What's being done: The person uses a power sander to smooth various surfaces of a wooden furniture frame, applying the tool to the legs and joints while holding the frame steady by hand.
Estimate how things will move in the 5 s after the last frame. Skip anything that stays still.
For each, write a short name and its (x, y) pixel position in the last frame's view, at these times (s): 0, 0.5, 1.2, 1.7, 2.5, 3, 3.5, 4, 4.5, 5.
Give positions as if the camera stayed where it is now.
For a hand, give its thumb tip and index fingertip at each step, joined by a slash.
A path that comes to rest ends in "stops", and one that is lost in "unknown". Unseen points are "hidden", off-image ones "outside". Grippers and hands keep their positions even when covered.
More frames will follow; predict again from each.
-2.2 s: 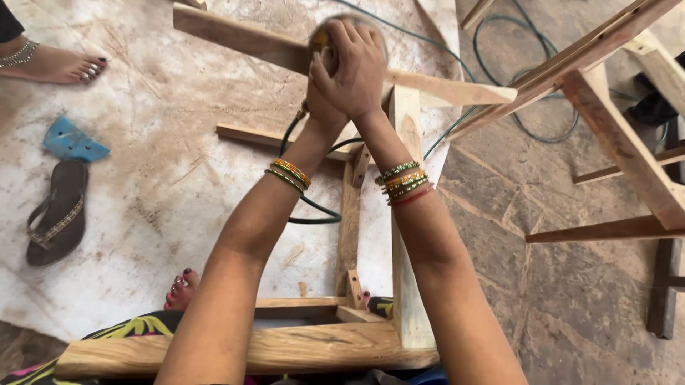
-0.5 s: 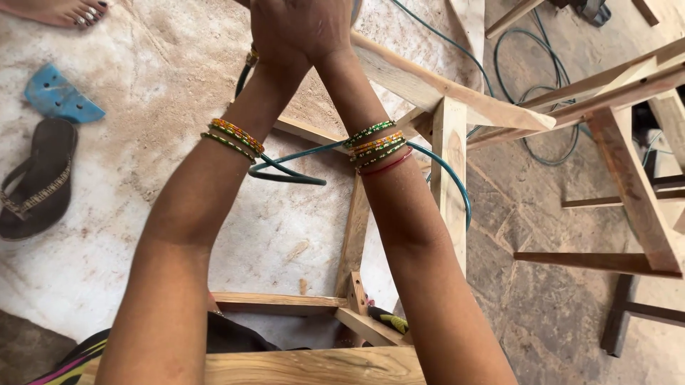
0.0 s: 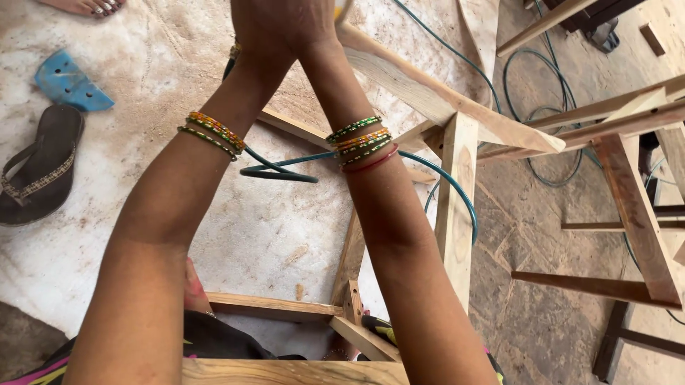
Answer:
yellow and black power sander: hidden (377, 9) (365, 23) (315, 13) (425, 53) (368, 27) outside (357, 3) (440, 32) (191, 7)
wooden chair frame: (412, 230) (412, 230) (412, 230) (412, 230) (412, 230) (412, 230) (412, 230) (412, 230) (412, 230) (422, 246)

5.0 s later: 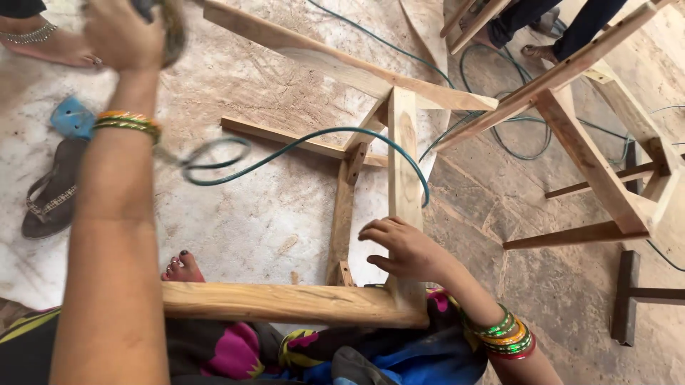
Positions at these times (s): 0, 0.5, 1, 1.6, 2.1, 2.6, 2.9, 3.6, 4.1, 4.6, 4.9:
yellow and black power sander: (155, 27) (204, 114) (310, 123) (290, 111) (312, 116) (280, 113) (249, 108) (292, 117) (234, 106) (283, 119) (221, 105)
wooden chair frame: (375, 198) (374, 201) (375, 165) (380, 164) (381, 164) (384, 165) (381, 165) (382, 166) (381, 167) (376, 166) (375, 167)
left hand: (154, 7)/outside (212, 101)/(175, 65) (321, 135)/(313, 112) (302, 115)/(290, 96) (325, 127)/(316, 113) (292, 121)/(277, 107) (261, 109)/(239, 95) (306, 128)/(293, 116) (247, 109)/(226, 97) (293, 129)/(280, 116) (233, 108)/(209, 94)
right hand: (367, 256)/(359, 232) (360, 285)/(351, 258) (353, 266)/(363, 255) (360, 263)/(366, 252) (364, 266)/(365, 254) (368, 267)/(370, 256) (368, 270)/(370, 259) (368, 267)/(372, 257) (369, 271)/(373, 262) (367, 265)/(368, 255) (372, 270)/(372, 259)

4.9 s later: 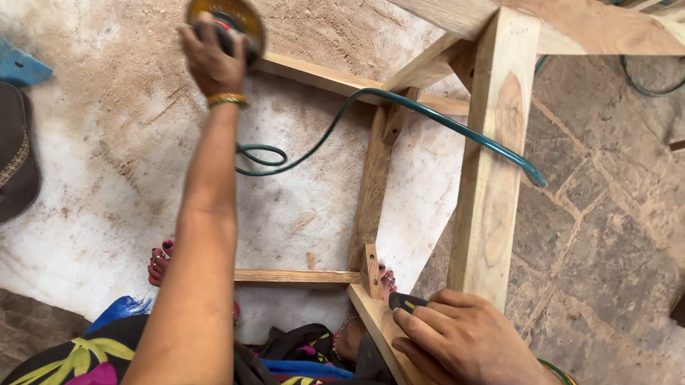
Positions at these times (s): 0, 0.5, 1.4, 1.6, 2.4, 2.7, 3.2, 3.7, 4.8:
yellow and black power sander: (227, 29) (258, 37) (262, 30) (311, 49) (232, 34) (225, 137) (222, 131) (215, 137) (181, 185)
wooden chair frame: (428, 187) (429, 193) (438, 185) (433, 186) (449, 209) (444, 230) (456, 240) (427, 271) (415, 297)
left hand: (243, 35)/(208, 13) (272, 45)/(244, 21) (276, 40)/(249, 17) (324, 66)/(310, 47) (256, 41)/outside (237, 132)/(208, 91) (236, 137)/(198, 105) (251, 159)/(235, 126) outside/(278, 371)
right hand: (399, 342)/(401, 320) (397, 344)/(403, 323) (400, 339)/(405, 318) (395, 339)/(398, 317) (417, 339)/(420, 319) (420, 342)/(420, 325) (427, 343)/(428, 324) (411, 328)/(414, 320) (401, 250)/(457, 195)

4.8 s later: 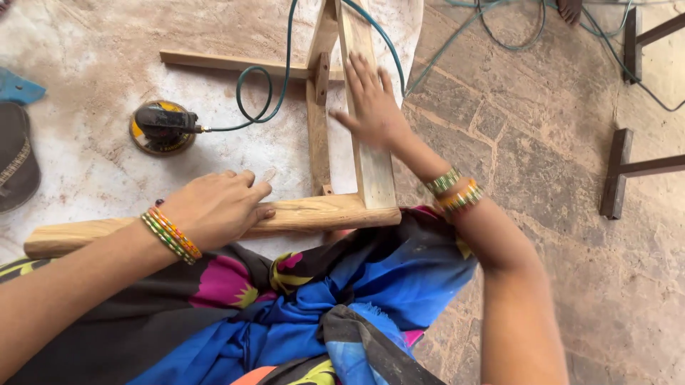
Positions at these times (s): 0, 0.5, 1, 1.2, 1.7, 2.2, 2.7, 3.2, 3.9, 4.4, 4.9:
left hand: (269, 213)/(258, 196) (274, 207)/(257, 202) (276, 209)/(258, 206) (277, 209)/(262, 205) (282, 210)/(264, 204) stops
right hand: (330, 114)/(350, 61) (350, 69)/(358, 26) (350, 73)/(356, 33) (352, 75)/(359, 36) (357, 77)/(365, 38) stops

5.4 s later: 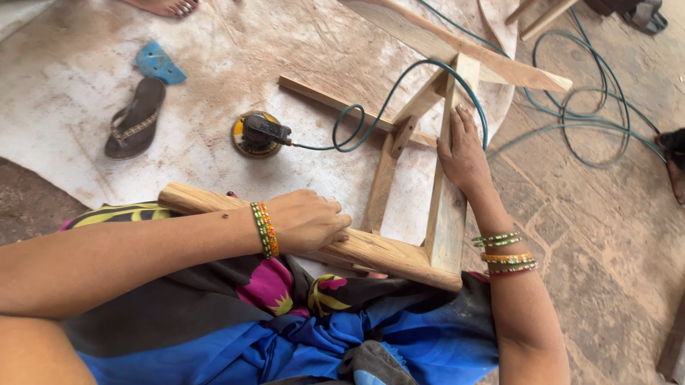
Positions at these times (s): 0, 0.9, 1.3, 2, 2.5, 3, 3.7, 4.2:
wooden chair frame: (409, 171) (409, 170) (407, 169) (406, 170) (404, 172) (391, 172) (426, 130) (414, 157)
left hand: (344, 241)/(332, 227) (331, 277)/(340, 230) (310, 247)/(338, 229) (315, 238)/(319, 231) (323, 246)/(329, 235) (331, 268)/(343, 262) (339, 245)/(340, 237) (334, 266)/(339, 249)
right hand: (439, 141)/(456, 110) (439, 140)/(456, 110) (439, 138)/(455, 107) (440, 138)/(453, 105) (439, 138)/(453, 106) (440, 149)/(450, 111) (423, 152)/(431, 125) (447, 144)/(459, 116)

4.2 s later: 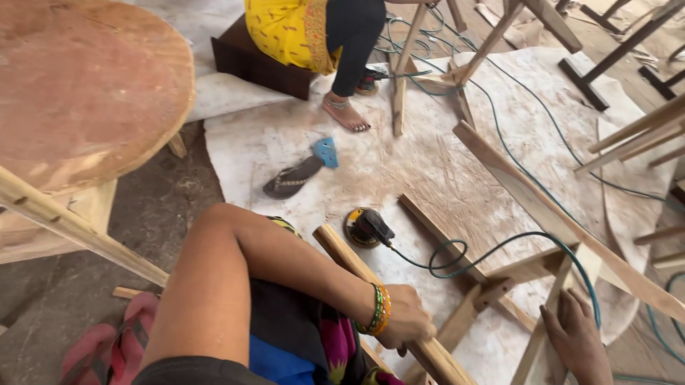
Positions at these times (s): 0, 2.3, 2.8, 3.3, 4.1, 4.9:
wooden chair frame: (508, 299) (524, 297) (527, 298) (553, 298) (547, 282) (549, 285)
left hand: (401, 349)/(413, 337) (407, 266)/(435, 257) (411, 258)/(435, 253) (470, 320)/(521, 314) (479, 327)/(507, 323) (483, 329)/(513, 325)
right hand: (544, 310)/(564, 292) (626, 296)/(642, 312) (595, 286)/(605, 309) (620, 272)/(618, 301) (622, 258)/(614, 263) (664, 291)/(653, 278)

